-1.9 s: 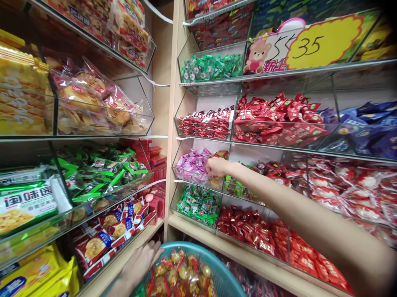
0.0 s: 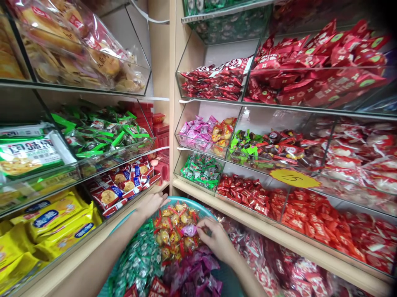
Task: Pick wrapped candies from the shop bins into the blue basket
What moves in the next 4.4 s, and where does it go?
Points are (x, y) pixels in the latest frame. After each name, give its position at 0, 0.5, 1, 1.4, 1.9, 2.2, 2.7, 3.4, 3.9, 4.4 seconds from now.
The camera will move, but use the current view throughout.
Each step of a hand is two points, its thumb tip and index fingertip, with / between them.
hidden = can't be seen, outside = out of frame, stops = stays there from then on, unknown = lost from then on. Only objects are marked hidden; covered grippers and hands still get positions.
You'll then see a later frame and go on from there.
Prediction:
blue plastic basket: (175, 254) (176, 248) (177, 230) (177, 218) (175, 213) (175, 214) (175, 214) (176, 228) (175, 249) (174, 233)
pink wrapped candy: hidden hidden hidden hidden hidden hidden hidden (206, 118) (202, 235) hidden
right hand: (198, 229)/(198, 233) (204, 285)/(205, 292) (202, 196)/(198, 197) (208, 120)/(205, 118) (206, 121)/(206, 115) (204, 123)/(208, 116) (206, 120)/(208, 114) (207, 115)/(207, 118) (207, 231)/(205, 236) (205, 256)/(202, 253)

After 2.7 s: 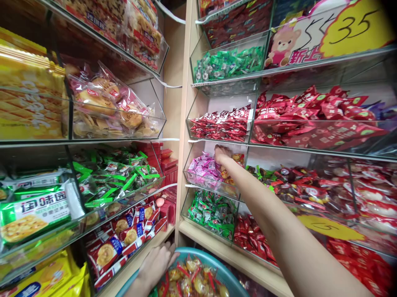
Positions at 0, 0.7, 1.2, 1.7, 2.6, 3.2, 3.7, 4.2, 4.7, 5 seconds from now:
blue plastic basket: (186, 278) outside outside outside (189, 292) (190, 292) (189, 295) outside outside outside
pink wrapped candy: hidden (217, 156) outside hidden hidden hidden hidden hidden hidden hidden
pink wrapped candy: hidden hidden hidden hidden hidden (209, 178) (214, 170) (232, 275) (225, 289) (225, 288)
right hand: (215, 156)/(216, 150) (219, 154)/(218, 156) outside outside (223, 173)/(218, 176) (212, 176)/(213, 178) (219, 164)/(220, 167) (246, 265)/(242, 270) (240, 284)/(236, 285) (240, 293)/(235, 291)

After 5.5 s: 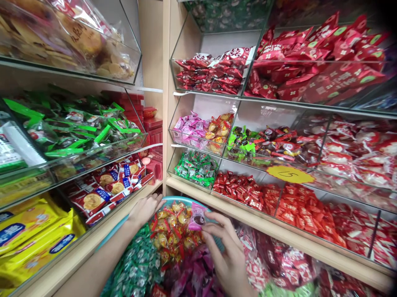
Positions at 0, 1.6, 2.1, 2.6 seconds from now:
blue plastic basket: (172, 254) (173, 221) stops
right hand: (207, 237)/(201, 232) (201, 125)/(200, 121) (196, 131)/(196, 120) (198, 127)/(198, 121)

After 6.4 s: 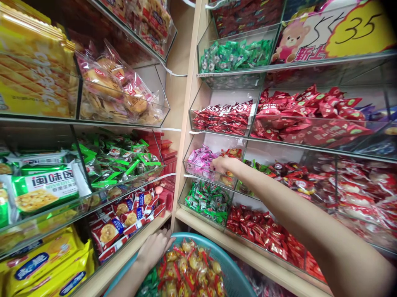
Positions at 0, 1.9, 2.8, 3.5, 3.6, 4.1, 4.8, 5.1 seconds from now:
blue plastic basket: (185, 271) (185, 270) (185, 270) (186, 273) (186, 273) (187, 291) outside outside
pink wrapped candy: hidden hidden hidden (213, 156) (214, 154) (215, 227) (217, 258) (210, 279)

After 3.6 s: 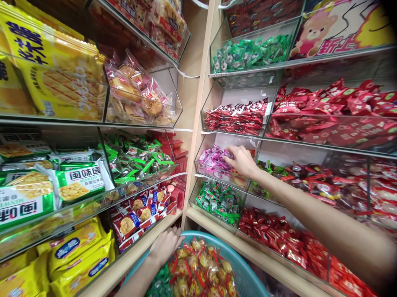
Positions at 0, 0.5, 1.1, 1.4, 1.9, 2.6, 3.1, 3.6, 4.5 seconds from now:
blue plastic basket: (197, 270) (199, 287) outside outside (199, 295) (199, 270) (196, 263) (198, 275) outside
pink wrapped candy: (226, 154) (227, 227) (230, 257) (222, 278) hidden hidden hidden hidden hidden
pink wrapped candy: hidden hidden hidden hidden hidden hidden (213, 154) (216, 151) outside
right hand: (224, 156)/(224, 152) (230, 220)/(227, 213) (235, 257)/(230, 244) (224, 290)/(220, 266) outside (226, 200)/(222, 196) (211, 157)/(218, 154) (216, 154)/(221, 152) outside

